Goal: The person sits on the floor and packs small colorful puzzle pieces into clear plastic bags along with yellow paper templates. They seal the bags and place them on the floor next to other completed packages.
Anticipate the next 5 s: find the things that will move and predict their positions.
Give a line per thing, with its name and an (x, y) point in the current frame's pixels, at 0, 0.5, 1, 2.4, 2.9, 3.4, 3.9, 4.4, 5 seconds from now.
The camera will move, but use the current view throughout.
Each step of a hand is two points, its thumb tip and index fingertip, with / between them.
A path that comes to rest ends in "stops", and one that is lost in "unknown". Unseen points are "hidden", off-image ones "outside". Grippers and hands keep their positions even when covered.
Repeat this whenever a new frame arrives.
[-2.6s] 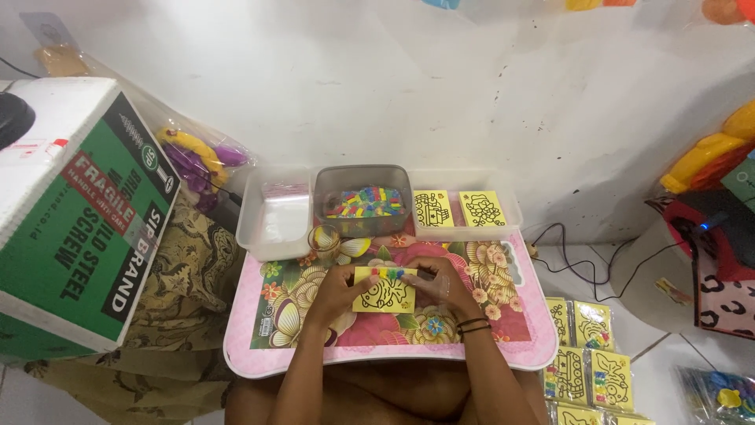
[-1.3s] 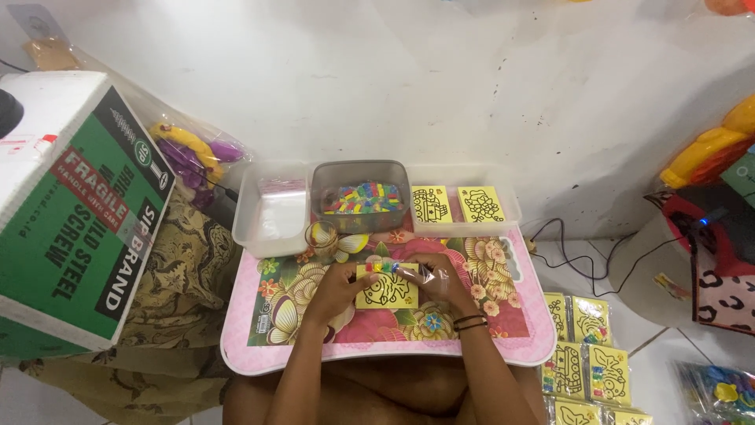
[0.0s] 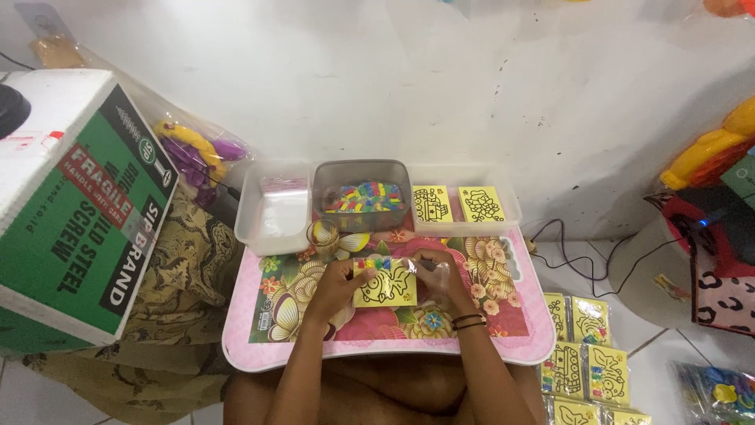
clear bag with yellow fish card and colorful pieces: (386, 283) (382, 276) (381, 273) (371, 282) (369, 281) (373, 274) stops
left hand: (369, 273)/(369, 280) (369, 266)/(368, 275) (368, 264)/(365, 274) (354, 271)/(362, 250) (357, 261)/(363, 264) (364, 262)/(359, 272) stops
right hand: (402, 261)/(408, 272) (444, 242)/(435, 253) (438, 237)/(431, 254) (323, 251)/(317, 241) (335, 239)/(325, 227) (368, 239)/(363, 235) (453, 242)/(451, 238) (444, 251)/(444, 247) (440, 259)/(444, 255)

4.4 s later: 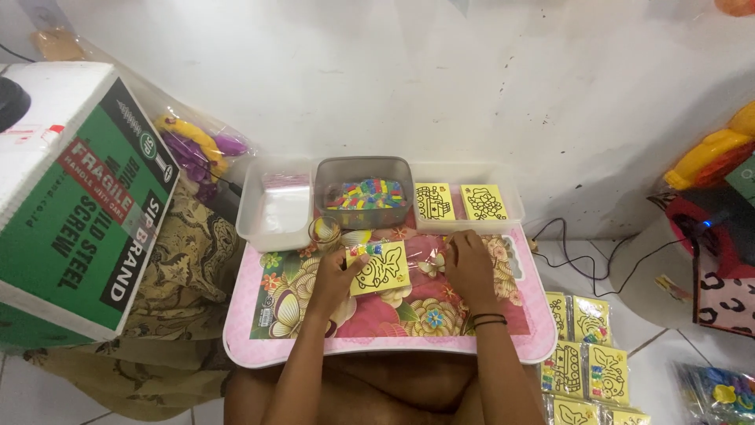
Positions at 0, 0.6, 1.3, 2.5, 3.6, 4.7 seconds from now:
right hand: (448, 249)/(449, 246) (444, 258)/(448, 254) (454, 256)/(453, 236) (466, 241)/(463, 237) (463, 246)/(463, 239) (436, 260)/(435, 255)

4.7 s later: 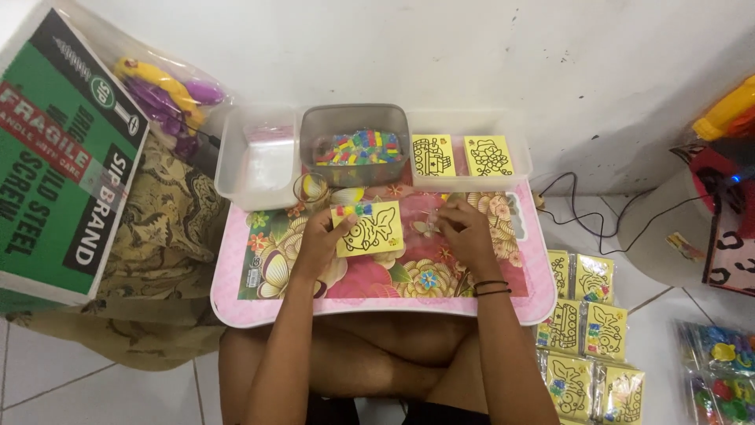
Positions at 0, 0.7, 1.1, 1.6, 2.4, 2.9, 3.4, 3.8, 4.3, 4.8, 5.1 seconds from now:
clear bag with yellow fish card and colorful pieces: (370, 229) (381, 244) (396, 241) (393, 239) (387, 237) (386, 241) (384, 234) (405, 228) (418, 253) (411, 251) (411, 252)
left hand: (354, 215)/(353, 221) (368, 229)/(369, 233) (389, 242)/(386, 226) (390, 243)/(381, 224) (385, 243)/(376, 225) (383, 244)/(376, 229) (383, 237)/(373, 224) (381, 232)/(384, 228) (389, 243)/(386, 214) (385, 240)/(380, 212) (384, 233)/(384, 215)
right hand: (431, 220)/(430, 215) (421, 241)/(422, 230) (412, 240)/(418, 236) (407, 243)/(418, 201) (419, 235)/(419, 229) (411, 244)/(407, 236) (443, 214)/(444, 200) (437, 216)/(481, 175) (434, 221)/(471, 176) (428, 229)/(441, 188) (427, 229)/(431, 198)

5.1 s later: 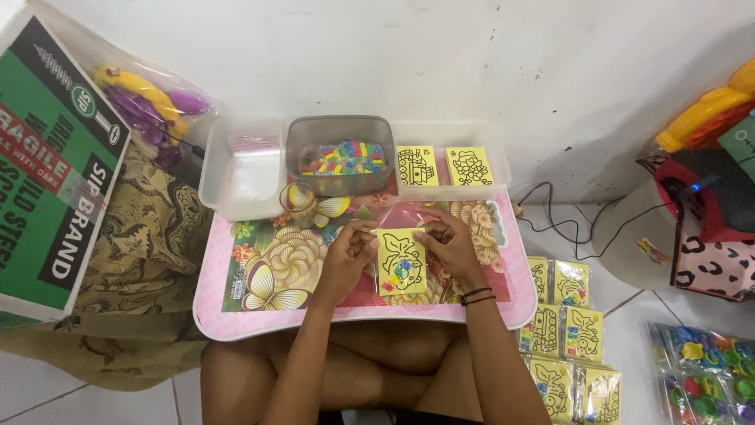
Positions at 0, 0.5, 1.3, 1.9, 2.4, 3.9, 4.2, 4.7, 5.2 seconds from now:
clear bag with yellow fish card and colorful pieces: (401, 260) (399, 260) (398, 260) (401, 264) (400, 260) (390, 245) stops
left hand: (374, 241)/(374, 223) (376, 246)/(367, 213) (376, 243)/(375, 228) (369, 234)/(377, 240) (370, 239)/(374, 235) (367, 217)/(366, 224) (369, 217)/(362, 221) (369, 212)/(364, 214) (363, 213)/(365, 220)
right hand: (416, 236)/(419, 207) (411, 240)/(420, 202) (415, 233)/(416, 226) (413, 237)/(417, 234) (417, 232)/(418, 230) (415, 220)/(411, 220) (412, 221)/(412, 222) stops

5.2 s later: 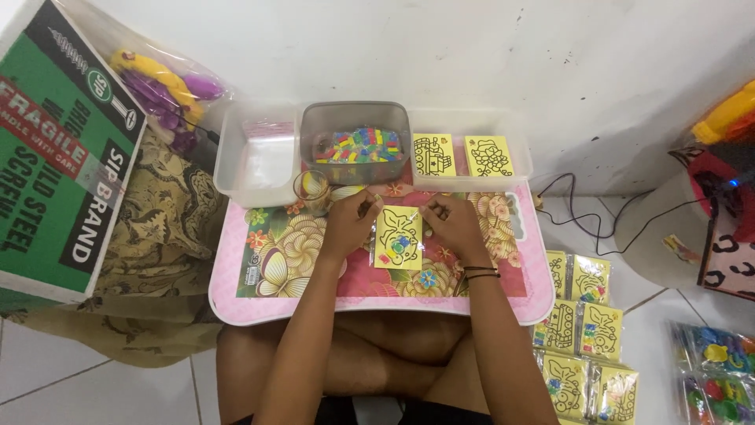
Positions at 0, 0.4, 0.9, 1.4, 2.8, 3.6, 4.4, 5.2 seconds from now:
clear bag with yellow fish card and colorful pieces: (398, 237) (398, 238) (398, 238) (395, 240) (408, 237) (448, 244) (639, 303) (561, 272)
left hand: (376, 206)/(377, 214) (374, 207)/(375, 214) (375, 203)/(377, 214) (376, 202)/(377, 215) (376, 209)/(378, 219) (369, 207)/(370, 222) (372, 202)/(371, 214) (356, 211)/(357, 221)
right hand: (422, 216)/(422, 218) (421, 216)/(421, 218) (430, 207)/(428, 208) (421, 221)/(419, 216) (426, 212)/(430, 214) (465, 221)/(465, 221) (672, 299)/(666, 301) (570, 258)/(570, 259)

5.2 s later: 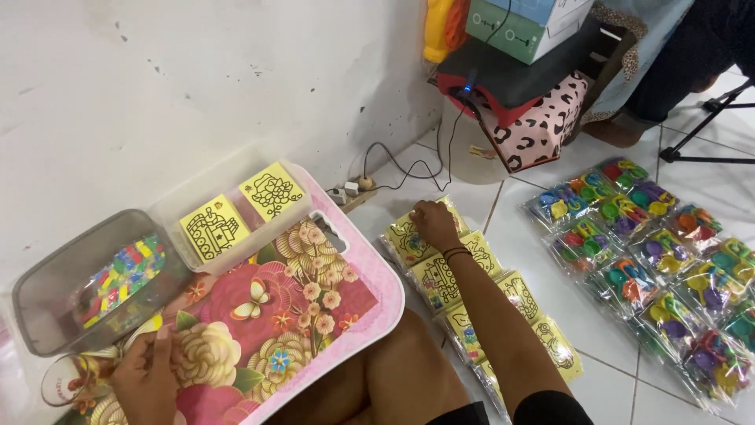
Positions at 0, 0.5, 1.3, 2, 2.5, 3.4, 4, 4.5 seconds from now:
right hand: (414, 217)/(416, 216) (390, 248)/(389, 219) (391, 246)/(388, 225) (415, 222)/(414, 205) (426, 225)/(420, 207) (386, 244)/(393, 228) (389, 249)/(383, 217) (387, 248)/(381, 215)

